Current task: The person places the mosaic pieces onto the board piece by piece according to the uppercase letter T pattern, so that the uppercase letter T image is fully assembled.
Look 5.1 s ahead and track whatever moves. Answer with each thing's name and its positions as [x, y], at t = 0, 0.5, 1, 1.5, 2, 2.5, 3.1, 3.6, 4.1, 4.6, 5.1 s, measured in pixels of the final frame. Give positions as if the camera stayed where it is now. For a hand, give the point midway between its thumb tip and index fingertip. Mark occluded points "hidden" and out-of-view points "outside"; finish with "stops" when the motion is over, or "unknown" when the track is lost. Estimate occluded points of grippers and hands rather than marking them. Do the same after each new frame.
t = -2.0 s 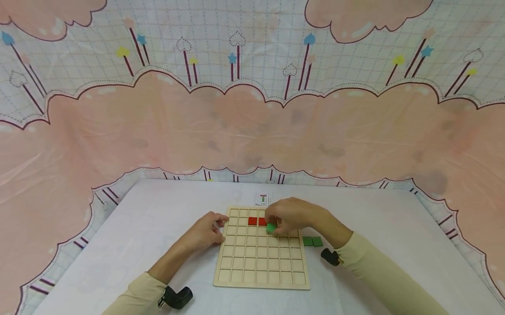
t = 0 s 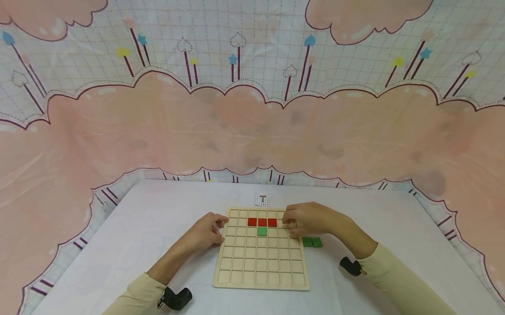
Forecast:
green square mosaic tile: [317, 242] [317, 242] [317, 242] [318, 241] [319, 241] [319, 241] [313, 236] [300, 233] [292, 233] [283, 234] [276, 234]
right hand: [282, 228] [299, 232] [311, 241] [312, 242] [314, 243] [315, 242] [309, 236] [295, 234] [285, 234] [278, 235] [270, 237]

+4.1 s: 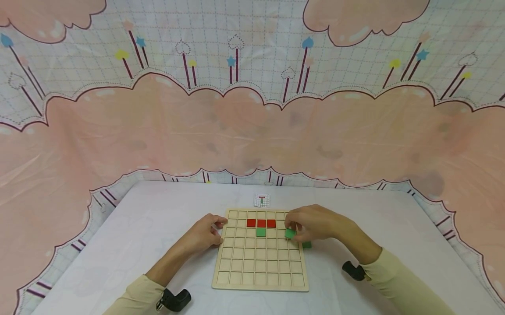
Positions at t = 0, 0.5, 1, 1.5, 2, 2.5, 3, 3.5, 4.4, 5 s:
green square mosaic tile: [290, 234] [281, 235] [274, 236] [266, 239] [261, 240] stops
right hand: [284, 235] [276, 236] [269, 238] [261, 240] [258, 241] [258, 242] [266, 241] [284, 242] [303, 244] [306, 241]

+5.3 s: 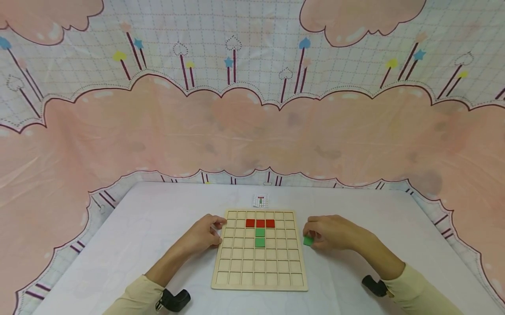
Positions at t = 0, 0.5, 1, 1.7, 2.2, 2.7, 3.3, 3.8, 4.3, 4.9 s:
green square mosaic tile: [309, 241] [308, 241] [306, 240] [295, 238] [285, 238] [276, 240] [266, 245] [262, 246] [260, 249] [260, 252]
right hand: [303, 242] [304, 242] [302, 241] [290, 238] [280, 240] [271, 242] [262, 245] [259, 246] [256, 250] [255, 253]

